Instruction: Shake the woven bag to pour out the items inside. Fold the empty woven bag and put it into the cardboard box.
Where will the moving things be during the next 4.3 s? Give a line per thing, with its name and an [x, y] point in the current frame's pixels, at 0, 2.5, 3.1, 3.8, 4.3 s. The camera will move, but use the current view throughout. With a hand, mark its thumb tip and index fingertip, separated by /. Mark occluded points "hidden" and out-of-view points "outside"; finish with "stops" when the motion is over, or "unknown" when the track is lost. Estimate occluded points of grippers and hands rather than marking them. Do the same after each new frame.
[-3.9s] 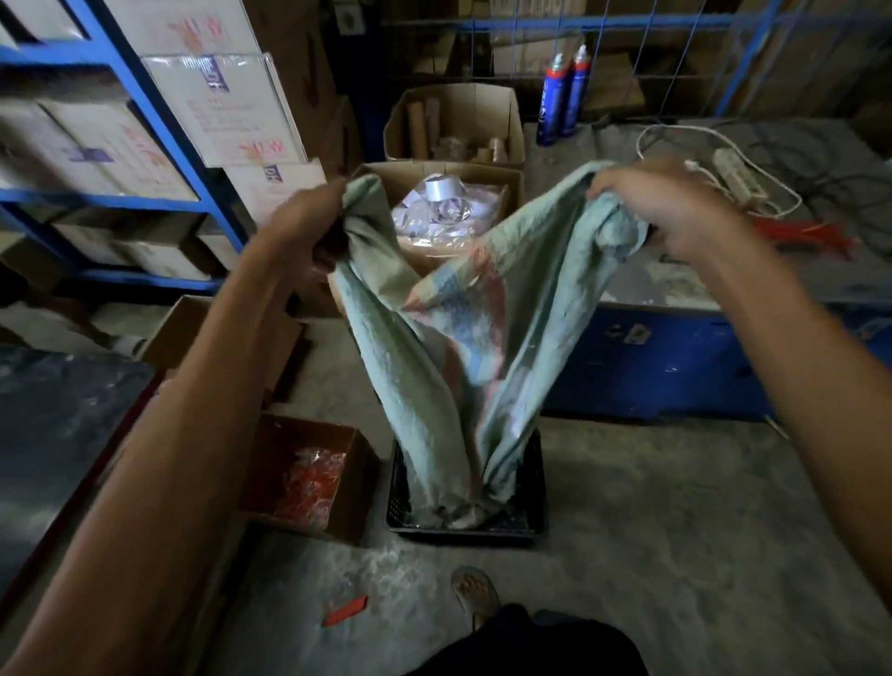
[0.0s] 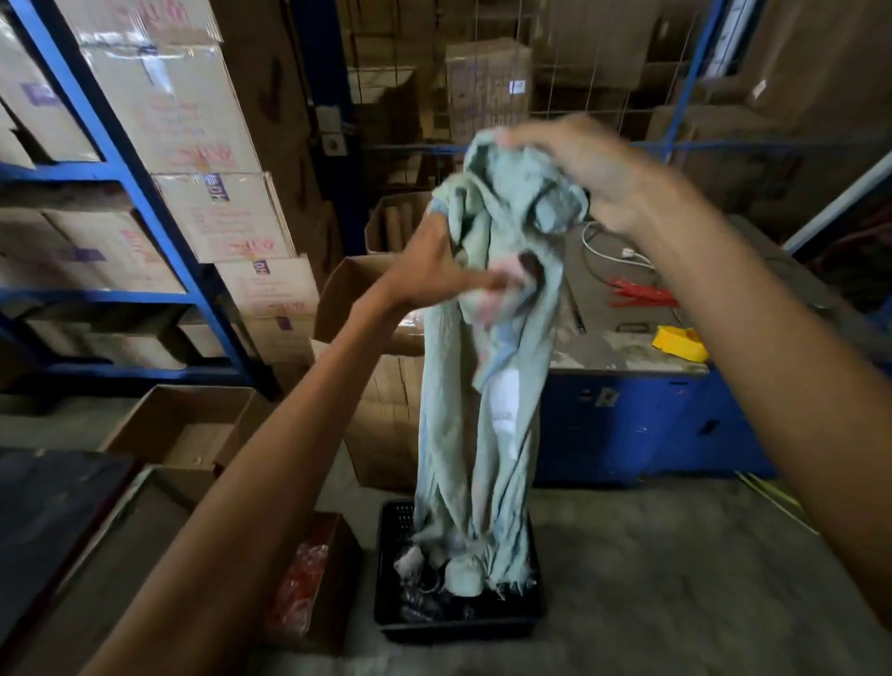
pale green woven bag: [485, 342] [509, 426] [474, 377] [358, 387] [248, 442]
left hand: [511, 279]/[501, 224] [406, 351]/[433, 340] [399, 442]/[403, 471] [336, 385]/[366, 380] [236, 407]/[282, 398]
right hand: [495, 154]/[490, 177] [439, 412]/[470, 305] [519, 314]/[523, 280] [429, 400]/[415, 281] [315, 494]/[337, 400]

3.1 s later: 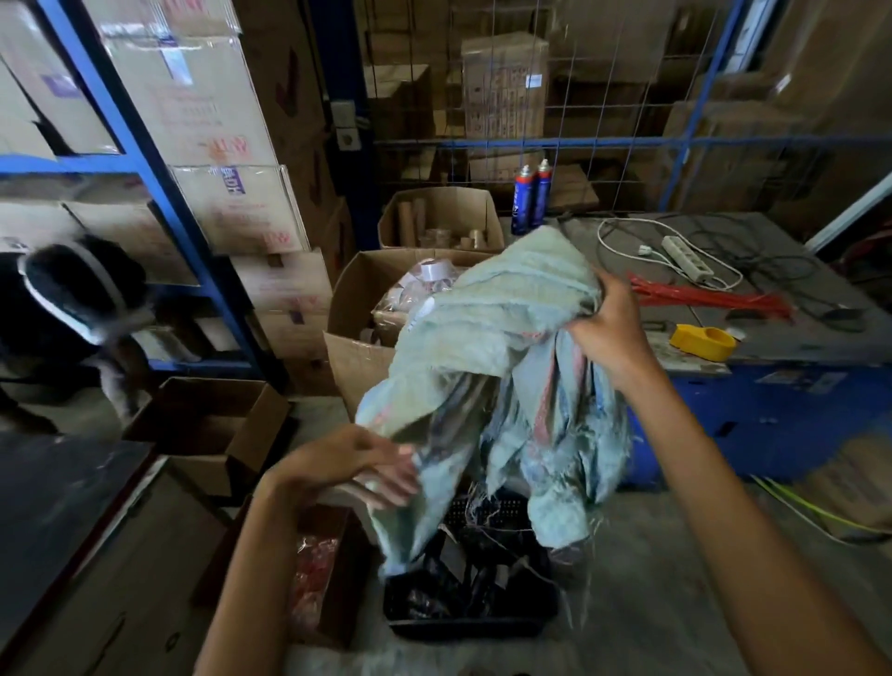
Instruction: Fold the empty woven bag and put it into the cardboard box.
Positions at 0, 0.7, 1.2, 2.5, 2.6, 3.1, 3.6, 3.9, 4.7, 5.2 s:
pale green woven bag: [495, 369] [388, 376] [298, 421] [273, 586] [278, 588] [277, 576] [299, 578] [287, 570] hidden hidden
left hand: [419, 433]/[421, 463] [355, 376]/[384, 372] [255, 395]/[300, 387] [212, 571]/[226, 566] [225, 572]/[241, 562] [265, 555]/[253, 566] [284, 576]/[272, 586] [252, 577]/[243, 576] outside outside
right hand: [543, 305]/[548, 270] [453, 390]/[437, 271] [333, 485]/[355, 390] [221, 567]/[243, 513] [234, 553]/[252, 512] [276, 563]/[280, 541] [302, 570]/[310, 566] [287, 547]/[282, 538] outside outside

